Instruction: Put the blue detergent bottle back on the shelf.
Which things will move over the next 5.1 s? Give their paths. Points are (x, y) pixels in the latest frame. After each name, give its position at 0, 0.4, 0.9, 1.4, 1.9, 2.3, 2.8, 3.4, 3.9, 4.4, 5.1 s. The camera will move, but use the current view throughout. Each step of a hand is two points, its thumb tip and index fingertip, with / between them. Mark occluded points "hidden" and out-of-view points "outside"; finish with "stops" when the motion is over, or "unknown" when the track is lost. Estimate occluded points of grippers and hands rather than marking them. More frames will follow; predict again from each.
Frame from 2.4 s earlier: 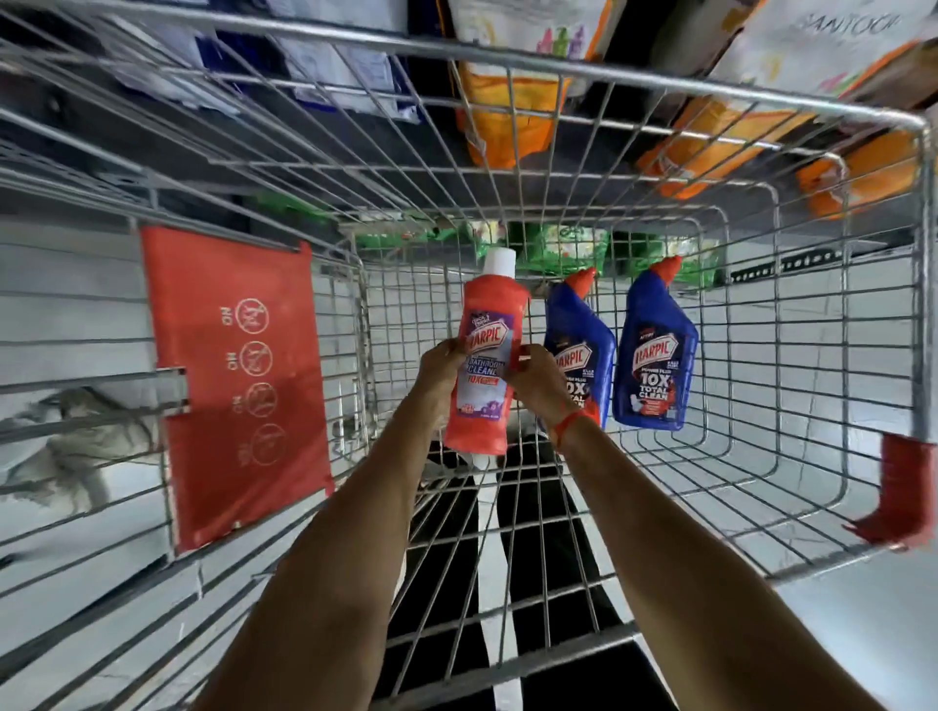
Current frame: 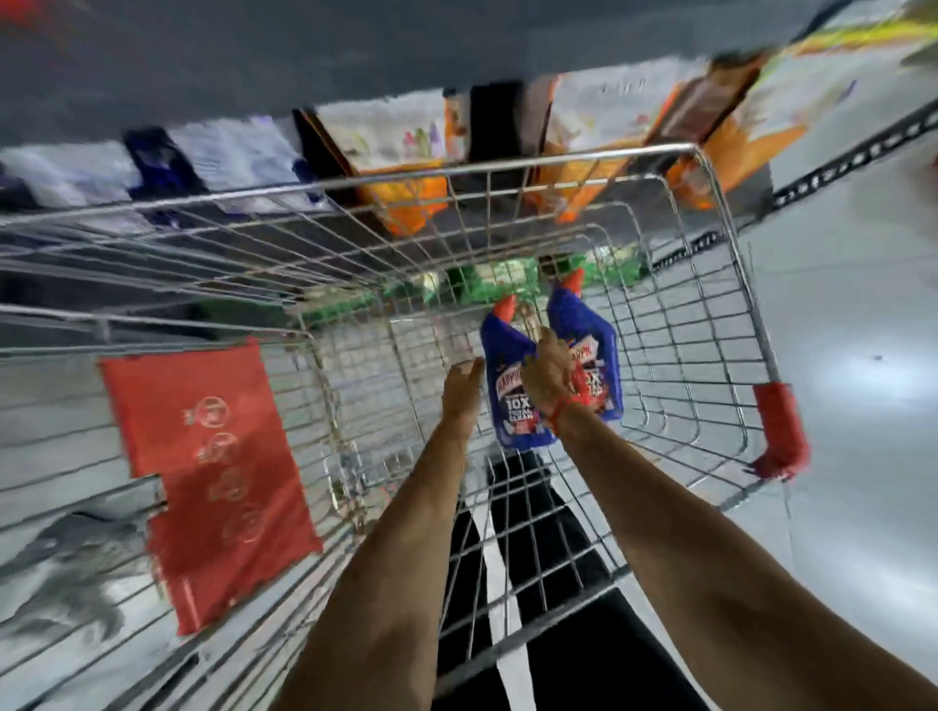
blue Harpic bottle with orange cap: (513, 381) (506, 384) (434, 328) outside outside outside stops
blue Harpic bottle with orange cap: (589, 349) (589, 349) (589, 349) (589, 349) (589, 349) (589, 349) (575, 353) (557, 362) (575, 314) outside outside
left hand: (481, 357)/(497, 379) (496, 368)/(498, 379) (421, 348)/(409, 312) outside outside (423, 100)/(400, 59) (542, 372)/(548, 366) (558, 366)/(550, 379) (551, 332)/(545, 307) outside outside
right hand: (540, 371)/(531, 374) (515, 365)/(524, 361) (466, 333)/(463, 274) unknown

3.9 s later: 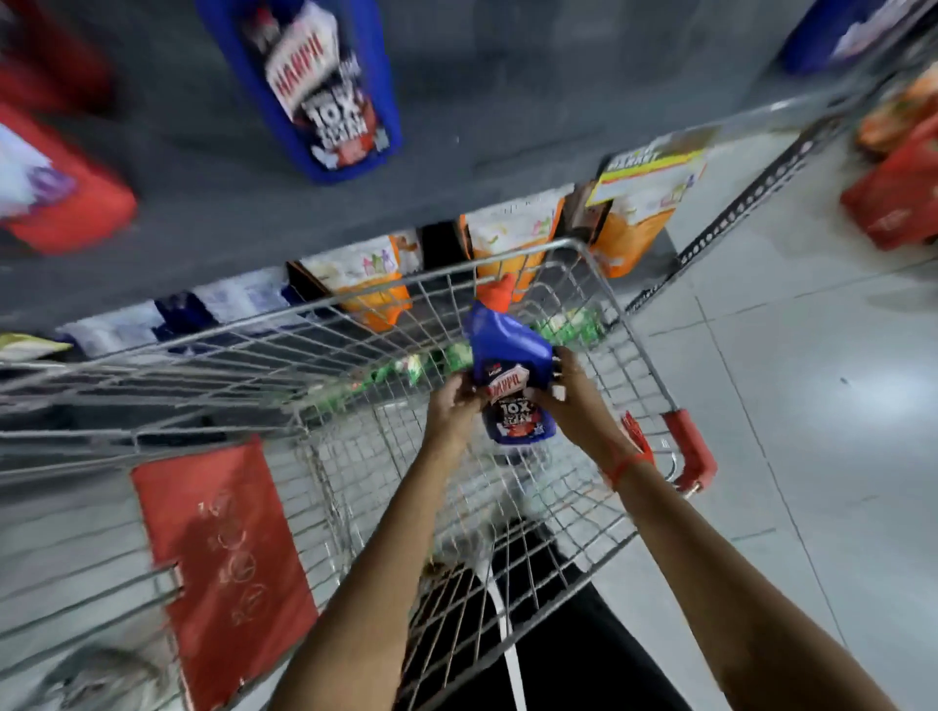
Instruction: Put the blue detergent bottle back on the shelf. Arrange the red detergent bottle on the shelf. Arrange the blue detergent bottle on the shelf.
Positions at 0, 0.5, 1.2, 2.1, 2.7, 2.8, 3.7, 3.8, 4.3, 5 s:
red Harpic bottle with white cap: (32, 179) (32, 179) (32, 179) (32, 179) outside outside outside stops
blue Harpic bottle with orange cap: (308, 70) (308, 70) (308, 70) (308, 70) (308, 70) (308, 70) (308, 70) (308, 70) (294, 17) (273, 29)
blue Harpic bottle with orange cap: (511, 374) (594, 62) outside stops
left hand: (493, 391)/(486, 372) (536, 123)/(524, 76) (555, 12)/outside outside outside outside outside/(3, 253) (84, 216)/(98, 214) (250, 45)/outside (240, 66)/outside
right hand: (526, 392)/(544, 355) (616, 123)/(661, 20) (627, 21)/outside (50, 191)/(21, 140) outside outside (258, 236)/(257, 195) (321, 219)/(325, 171) (357, 122)/(358, 21) (339, 130)/(353, 38)

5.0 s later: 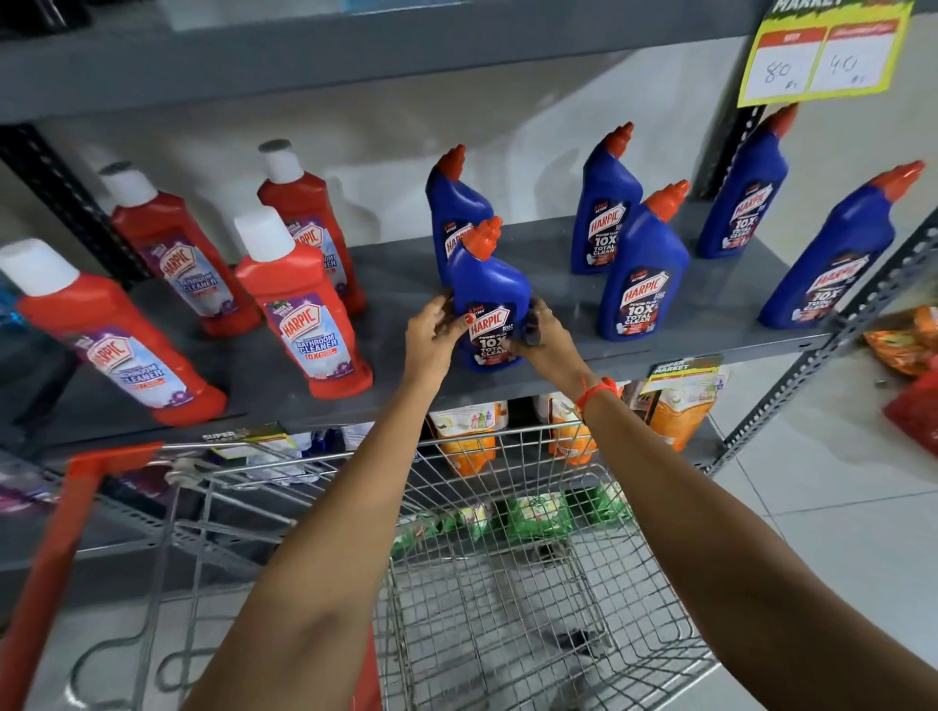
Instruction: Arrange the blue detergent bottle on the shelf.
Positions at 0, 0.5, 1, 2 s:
blue Harpic bottle with orange cap: (643, 274) (643, 274) (640, 274) (666, 282)
left hand: (472, 317)/(458, 288) (476, 330)/(474, 326) (628, 289)/(609, 269) (649, 299)/(636, 283)
right hand: (502, 343)/(515, 304) (573, 368)/(576, 333) (650, 313)/(667, 279) (672, 318)/(684, 286)

